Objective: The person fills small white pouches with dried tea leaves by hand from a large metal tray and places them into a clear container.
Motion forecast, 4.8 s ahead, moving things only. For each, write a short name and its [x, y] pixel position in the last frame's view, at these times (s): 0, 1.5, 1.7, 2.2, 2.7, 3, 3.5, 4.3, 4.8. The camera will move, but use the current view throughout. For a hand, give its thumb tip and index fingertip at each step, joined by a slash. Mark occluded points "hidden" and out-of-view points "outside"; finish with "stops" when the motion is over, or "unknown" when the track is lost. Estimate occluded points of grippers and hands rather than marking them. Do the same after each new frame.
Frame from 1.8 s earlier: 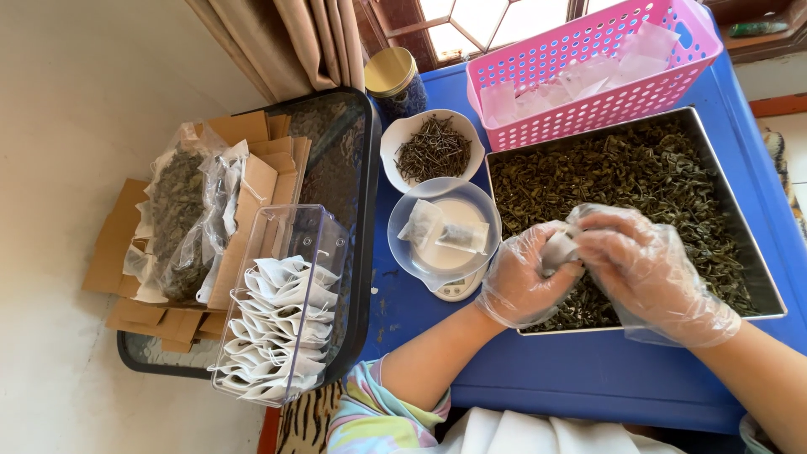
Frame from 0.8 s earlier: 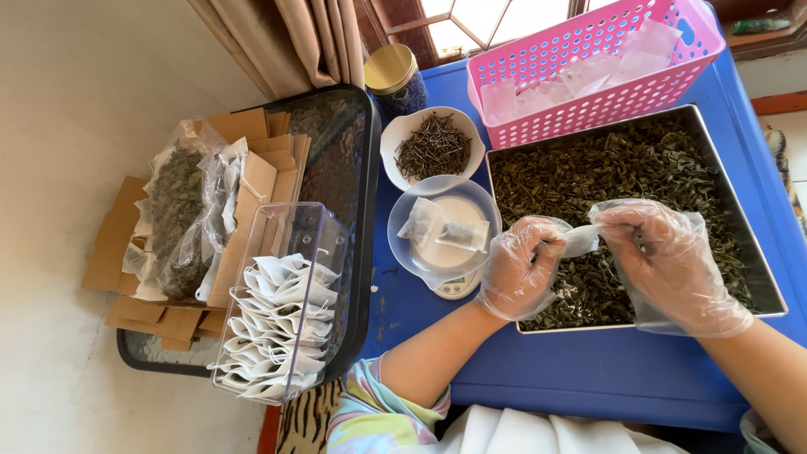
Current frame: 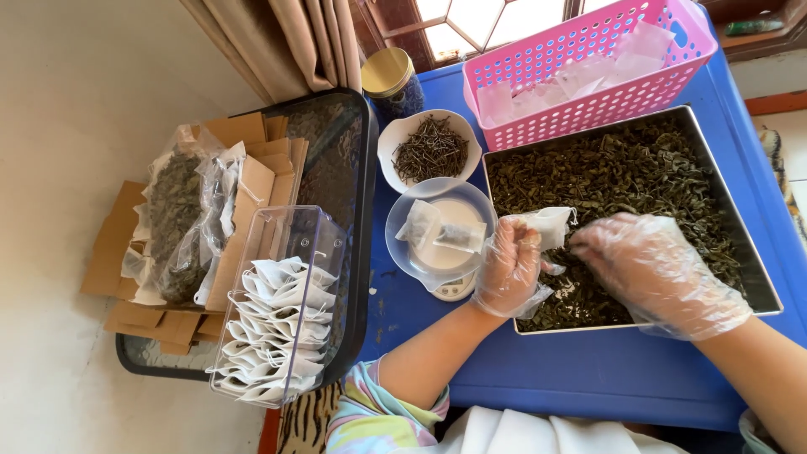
small white tea pouch: [549, 227] [572, 244] [571, 244] [571, 243] [573, 242] [571, 242] [565, 241] [562, 249] [572, 253]
left hand: [535, 233]/[535, 231] [552, 249]/[558, 243] [553, 249]/[557, 244] [550, 248]/[555, 245] [550, 247]/[555, 244] [552, 247]/[558, 248] [549, 243]/[554, 240] [555, 249]/[565, 243] [562, 254]/[572, 248]
right hand: [576, 248]/[577, 241] [606, 237]/[604, 227] [603, 236]/[601, 232] [602, 240]/[591, 234] [606, 240]/[589, 228] [594, 240]/[588, 235] [585, 256]/[577, 238] [568, 268]/[559, 260] [574, 264]/[564, 261]

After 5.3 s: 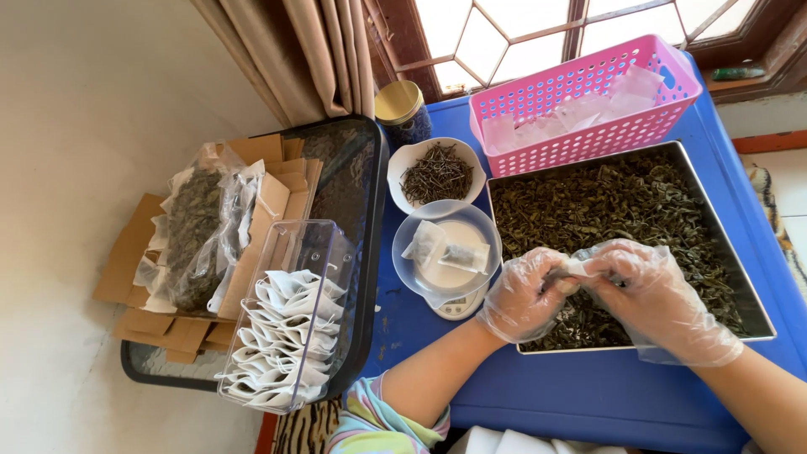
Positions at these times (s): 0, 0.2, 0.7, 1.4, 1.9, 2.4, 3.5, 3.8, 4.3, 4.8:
small white tea pouch: [575, 267] [574, 265] [632, 216] [437, 262] stops
left hand: [573, 279]/[574, 267] [565, 277]/[565, 271] [587, 305]/[599, 287] [590, 310]/[576, 319] [584, 307]/[582, 302] [581, 305]/[586, 295] [580, 305]/[585, 299] [576, 310]/[576, 309] [582, 318]/[565, 332] [575, 315]/[568, 322]
right hand: [588, 274]/[586, 274] [583, 274]/[587, 271] [645, 219]/[650, 220] [485, 213]/[483, 208] [542, 246]/[541, 223] [537, 246]/[545, 229] [536, 247]/[542, 228] [537, 246]/[544, 229] [534, 247]/[538, 229] [479, 248]/[487, 214]

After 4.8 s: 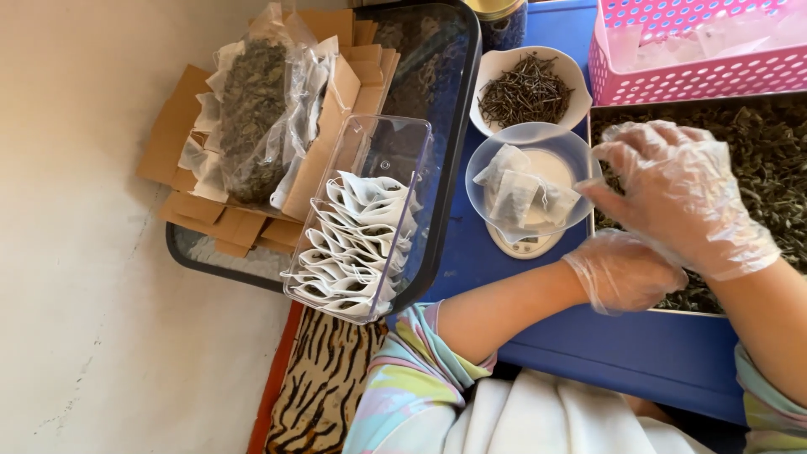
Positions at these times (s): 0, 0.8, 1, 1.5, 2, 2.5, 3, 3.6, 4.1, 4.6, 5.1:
small white tea pouch: [513, 199] [513, 199] [513, 199] [513, 199] [513, 199] [513, 199] [513, 199] [513, 199] [531, 201] [549, 203] [630, 204]
small white tea pouch: [501, 168] [501, 168] [501, 168] [500, 178] [546, 155] [551, 151] [527, 157] stops
left hand: [655, 280]/[647, 287] [664, 280]/[664, 288] [661, 277]/[669, 287] [666, 280]/[656, 283] [658, 272]/[653, 283] [660, 275]/[653, 284] [658, 275]/[654, 283] [667, 278]/[660, 279] [572, 172]/[582, 145] [535, 177]/[526, 166] [640, 233]/[645, 220]
right hand: [581, 190]/[601, 150] [547, 175]/[530, 167] [545, 178]/[544, 175] [530, 184]/[514, 182] [572, 159]/[575, 163] [597, 158]/[581, 150] [565, 166]/[555, 166] [568, 169]/[577, 175] [746, 181]/[724, 168] [749, 193]/[726, 187] [745, 203]/[744, 200]

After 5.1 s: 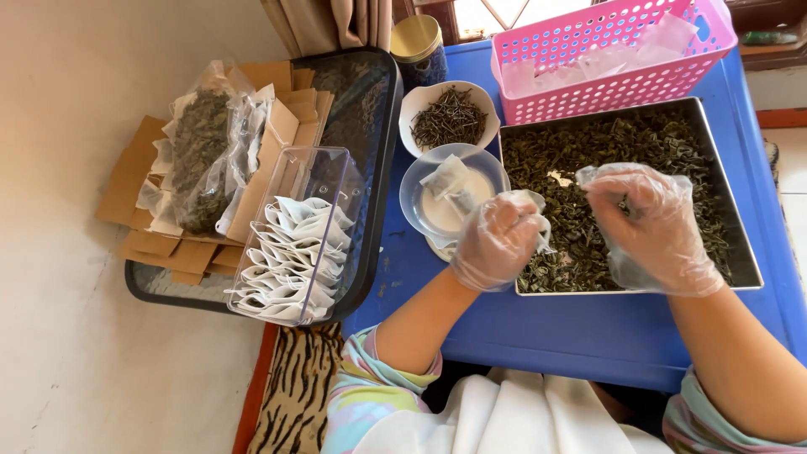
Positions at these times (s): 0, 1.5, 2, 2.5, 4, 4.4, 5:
small white tea pouch: [527, 206] [537, 250] [541, 238] [542, 222] [535, 219] [535, 227] [542, 251]
left hand: [537, 228]/[540, 217] [529, 236]/[533, 224] [536, 224]/[535, 229] [526, 222]/[534, 225] [517, 225]/[527, 227] [515, 228]/[527, 227] [527, 232]/[534, 238]
right hand: [593, 194]/[589, 192] [554, 243]/[551, 234] [559, 223]/[552, 219] [554, 227]/[551, 221] [562, 229]/[541, 228] [570, 226]/[543, 225] [530, 264]/[532, 245]

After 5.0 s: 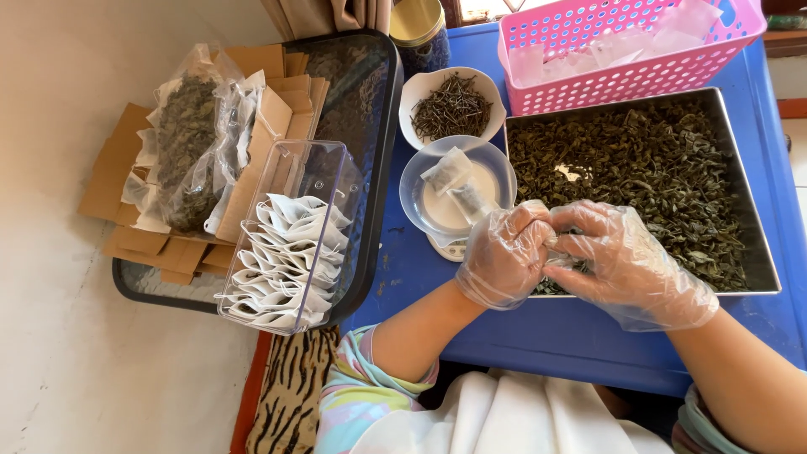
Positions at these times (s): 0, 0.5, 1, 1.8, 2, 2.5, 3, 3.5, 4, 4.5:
small white tea pouch: [555, 250] [579, 189] [513, 186] [439, 196] [439, 196] [439, 196] [439, 196] [439, 196] [445, 194] [377, 150]
left hand: [541, 231]/[549, 238] [581, 263]/[585, 256] [602, 303]/[602, 307] [587, 294]/[606, 294] [587, 295]/[611, 295] [581, 293]/[606, 296] [575, 292]/[605, 297] [591, 298]/[606, 281] [314, 416]/[323, 396] [65, 197]/[146, 210]
right hand: [543, 265]/[546, 245] [589, 202]/[593, 198] [531, 186]/[531, 186] [552, 236]/[545, 206] [558, 239]/[547, 208] [559, 240]/[547, 208] [558, 240]/[546, 209] [561, 189]/[553, 183] [444, 200]/[444, 168] [387, 153]/[387, 154]

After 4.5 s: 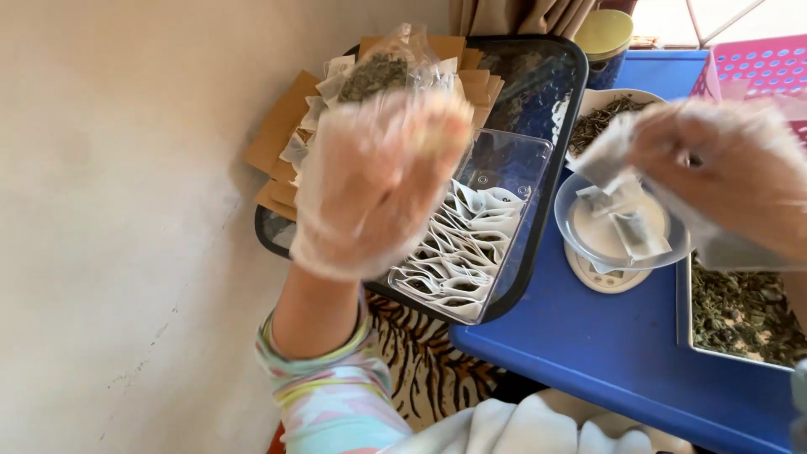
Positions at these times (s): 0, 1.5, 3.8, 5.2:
left hand: [455, 133]/[448, 165] [531, 248]/[482, 194] [520, 107]/[538, 143] [540, 239]/[464, 225]
right hand: [627, 159]/[617, 160] [642, 199]/[598, 188] [507, 194]/[523, 207] [642, 210]/[605, 202]

